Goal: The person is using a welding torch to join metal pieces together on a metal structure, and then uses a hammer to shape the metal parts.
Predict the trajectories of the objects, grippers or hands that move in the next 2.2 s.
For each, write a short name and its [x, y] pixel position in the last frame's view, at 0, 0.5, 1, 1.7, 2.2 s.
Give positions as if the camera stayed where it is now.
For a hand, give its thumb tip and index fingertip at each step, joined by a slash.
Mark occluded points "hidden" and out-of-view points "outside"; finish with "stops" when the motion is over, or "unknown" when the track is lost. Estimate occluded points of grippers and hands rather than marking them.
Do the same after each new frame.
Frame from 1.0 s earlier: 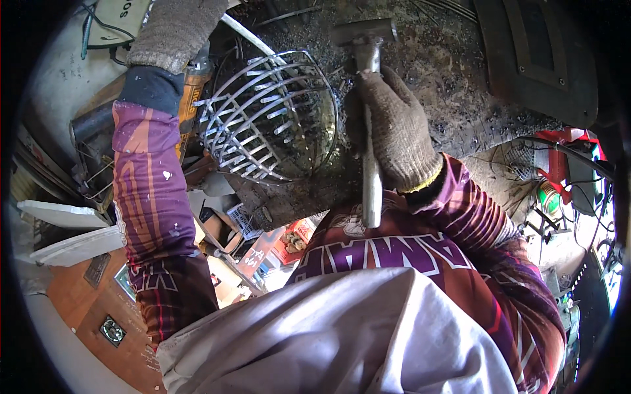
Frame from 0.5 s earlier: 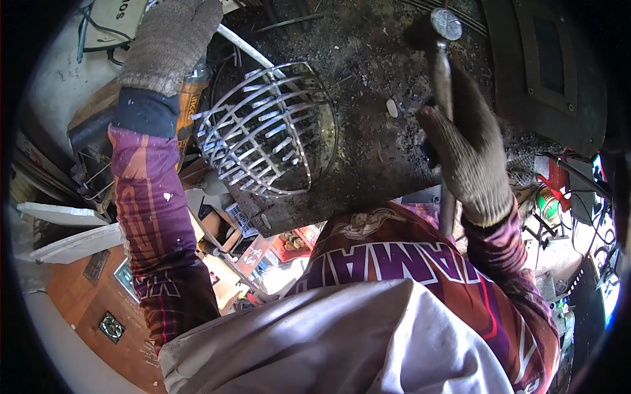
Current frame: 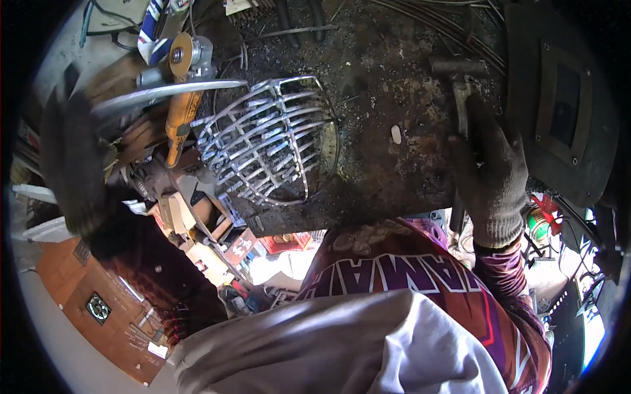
metal-handled hammer: [462, 123] [464, 122] [467, 118] [479, 111] [490, 97]
bent steel bar: [163, 92] [303, 252] [345, 217] [342, 221] [331, 229]
left hand: [80, 100]/[76, 76] [242, 249]/[240, 239] [308, 225]/[307, 216] [332, 235]/[323, 218] [328, 239]/[328, 224]
right hand: [463, 138]/[476, 97] [457, 152]/[470, 116] [467, 142]/[473, 111] [470, 118]/[482, 90] [480, 97]/[502, 67]

